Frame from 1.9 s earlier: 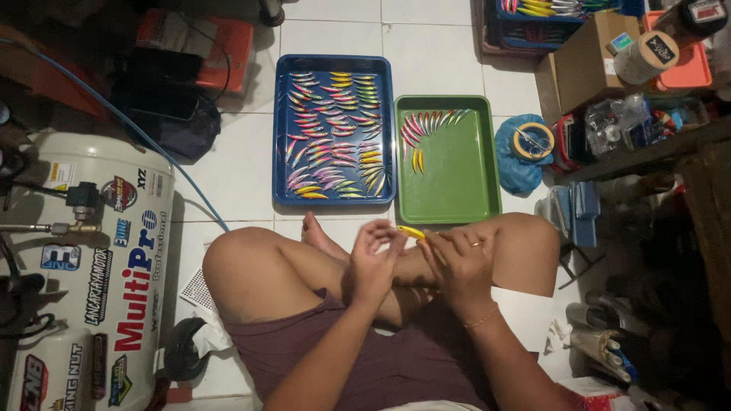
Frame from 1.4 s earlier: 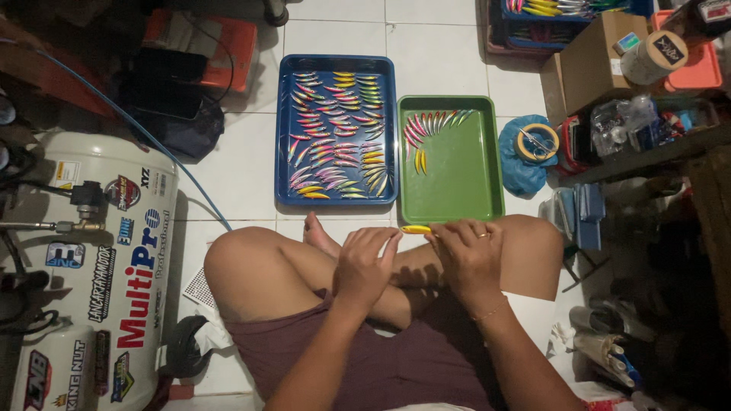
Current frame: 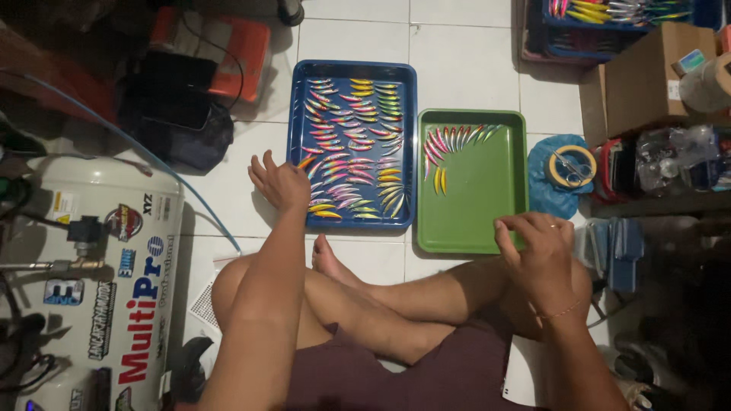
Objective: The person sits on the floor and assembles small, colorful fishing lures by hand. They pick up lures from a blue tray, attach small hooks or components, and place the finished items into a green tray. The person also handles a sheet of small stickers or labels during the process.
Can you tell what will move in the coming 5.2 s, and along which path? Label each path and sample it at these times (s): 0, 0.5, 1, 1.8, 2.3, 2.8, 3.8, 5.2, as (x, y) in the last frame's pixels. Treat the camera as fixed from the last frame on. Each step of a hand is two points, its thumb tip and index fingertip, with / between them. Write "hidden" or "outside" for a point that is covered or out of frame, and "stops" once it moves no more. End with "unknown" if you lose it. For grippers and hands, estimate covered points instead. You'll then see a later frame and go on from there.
yellow fishing lure: (443, 179) (443, 179) (444, 177) (445, 250) (417, 254) (435, 274) (436, 276) (441, 284)
left hand: (294, 171)/(291, 170) (298, 177)/(290, 174) (284, 148)/(281, 154) (456, 273)/(445, 262) (420, 269)/(420, 258) (439, 287)/(437, 274) (443, 289)/(441, 279) (444, 302)/(441, 293)
right hand: (498, 227)/(498, 227) (462, 189)/(466, 191) (444, 188)/(453, 190) (448, 273)/(446, 263) (483, 281)/(483, 263) (463, 286)/(475, 270) (457, 293)/(461, 289) (447, 300)/(452, 296)

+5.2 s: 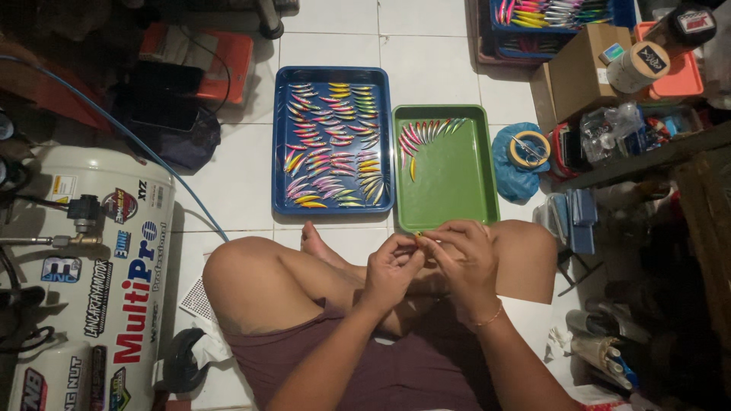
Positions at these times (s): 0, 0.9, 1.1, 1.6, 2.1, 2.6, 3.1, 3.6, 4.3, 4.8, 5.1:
left hand: (422, 254)/(419, 246) (424, 248)/(418, 242) (421, 251)/(416, 243) (421, 253)/(417, 242) (422, 255)/(419, 245) (428, 247)/(424, 241) (418, 243)/(419, 235) (417, 239)/(416, 230) (425, 244)/(427, 232) (425, 252)/(428, 238) (424, 251)/(427, 239)
right hand: (422, 240)/(426, 234) (433, 242)/(432, 230) (425, 242)/(423, 234) (424, 245)/(418, 234) (425, 247)/(421, 237) (458, 237)/(453, 245) (435, 249)/(434, 242) (438, 247)/(436, 243) (446, 240)/(447, 237) (424, 244)/(427, 238) (424, 245)/(425, 239)

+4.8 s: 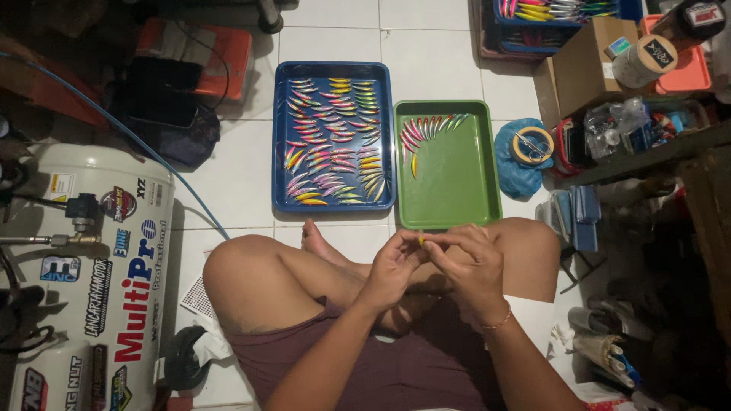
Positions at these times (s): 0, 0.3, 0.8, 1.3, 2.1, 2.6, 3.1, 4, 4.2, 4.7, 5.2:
yellow fishing lure: (421, 240) (422, 240) (422, 238) (423, 238) (416, 237) (423, 235) (392, 178) (316, 195) (316, 194) (317, 194) (309, 197)
left hand: (427, 251)/(429, 237) (425, 249)/(428, 238) (429, 252)/(429, 240) (431, 253)/(432, 242) (420, 244)/(413, 238) (411, 236)/(404, 228) (370, 190)/(364, 187) (311, 195)/(311, 195) (305, 189)/(308, 193) (304, 186)/(304, 191) (401, 205)/(387, 191)
right hand: (425, 244)/(428, 237) (425, 244)/(426, 238) (430, 244)/(430, 237) (429, 245)/(429, 237) (424, 258)/(430, 246) (433, 247)/(436, 236) (470, 232)/(471, 212) (479, 234)/(478, 225) (480, 230)/(478, 221) (495, 235)/(501, 231) (546, 303)/(552, 316)

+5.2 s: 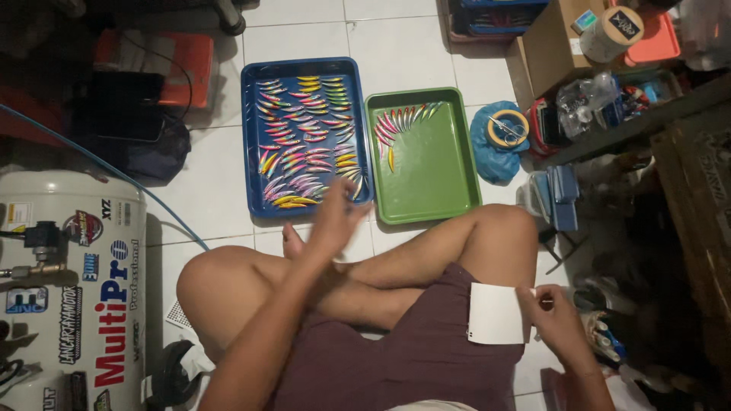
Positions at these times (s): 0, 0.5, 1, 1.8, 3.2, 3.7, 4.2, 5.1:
white sheet of dot stickers: (500, 314) (483, 272) (374, 228) (359, 214) (366, 236) (370, 245) (373, 235) (370, 256)
left hand: (370, 204)/(356, 190) (447, 278)/(437, 263) (380, 228)/(383, 224) (379, 227)/(376, 223) (373, 225)/(374, 221) (381, 226)/(372, 221) (373, 234)/(370, 225) (377, 226)/(376, 234)
right hand: (523, 289)/(531, 300) (500, 241)/(502, 248) (427, 204)/(446, 182) (386, 239)/(386, 233) (401, 223)/(416, 195) (403, 222)/(417, 196) (400, 229)/(435, 187) (406, 223)/(428, 188)

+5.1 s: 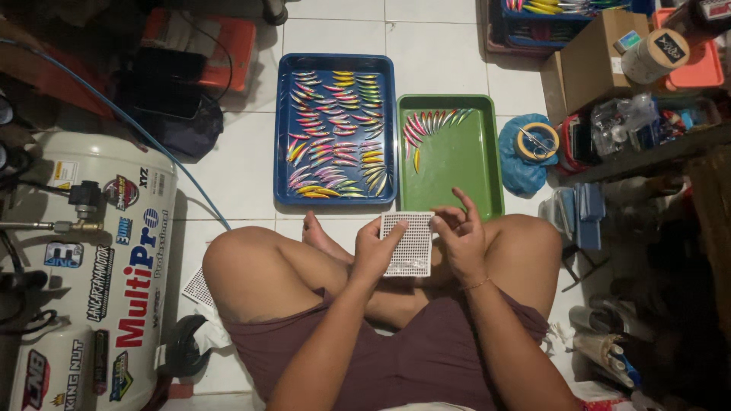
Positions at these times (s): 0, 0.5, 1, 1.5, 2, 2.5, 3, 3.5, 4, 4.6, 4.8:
white sheet of dot stickers: (407, 243) (410, 245) (410, 244) (392, 217) (404, 218) (406, 233) (405, 231) (405, 231) (406, 231) (404, 218) (394, 217)
left hand: (405, 221)/(403, 228) (408, 220)/(408, 227) (407, 220)/(407, 223) (372, 209)/(371, 206) (387, 221)/(378, 216) (405, 217)/(402, 215) (402, 214)/(399, 215) (403, 213)/(400, 214) (404, 214)/(401, 215) (389, 211)/(385, 210) (379, 207)/(377, 207)
right hand: (434, 221)/(458, 189) (435, 219)/(458, 191) (435, 219)/(458, 191) (439, 219)/(462, 191) (435, 222)/(460, 189) (449, 213)/(451, 192) (461, 211)/(453, 197) (449, 210)/(450, 208) (448, 212)/(448, 204) (430, 228)/(447, 200) (420, 235)/(437, 199)

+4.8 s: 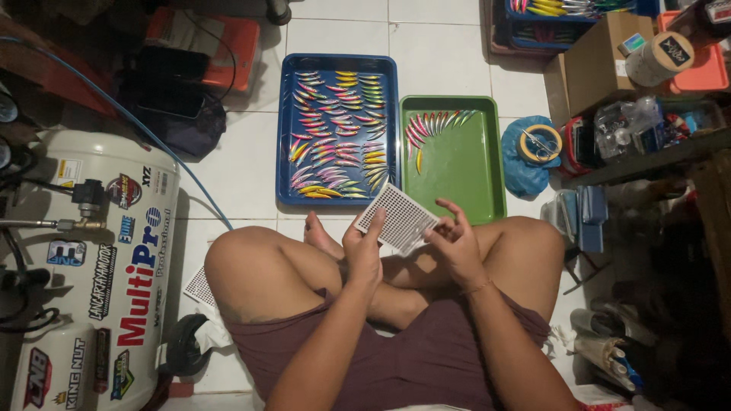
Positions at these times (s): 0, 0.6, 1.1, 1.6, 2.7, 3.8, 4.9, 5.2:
white sheet of dot stickers: (396, 218) (411, 249) (413, 245) (414, 253) (410, 247) (412, 241) (422, 255) (419, 261)
left hand: (381, 208)/(379, 207) (413, 223)/(410, 234) (404, 219)/(406, 222) (411, 226)/(411, 227) (403, 220)/(404, 223) (394, 215)/(396, 215) (415, 225)/(417, 224) (420, 230)/(421, 228)
right hand: (423, 236)/(439, 200) (438, 223)/(452, 196) (443, 220)/(466, 193) (427, 230)/(447, 195) (441, 224)/(457, 195) (438, 226)/(466, 194) (425, 229)/(443, 201) (427, 229)/(443, 202)

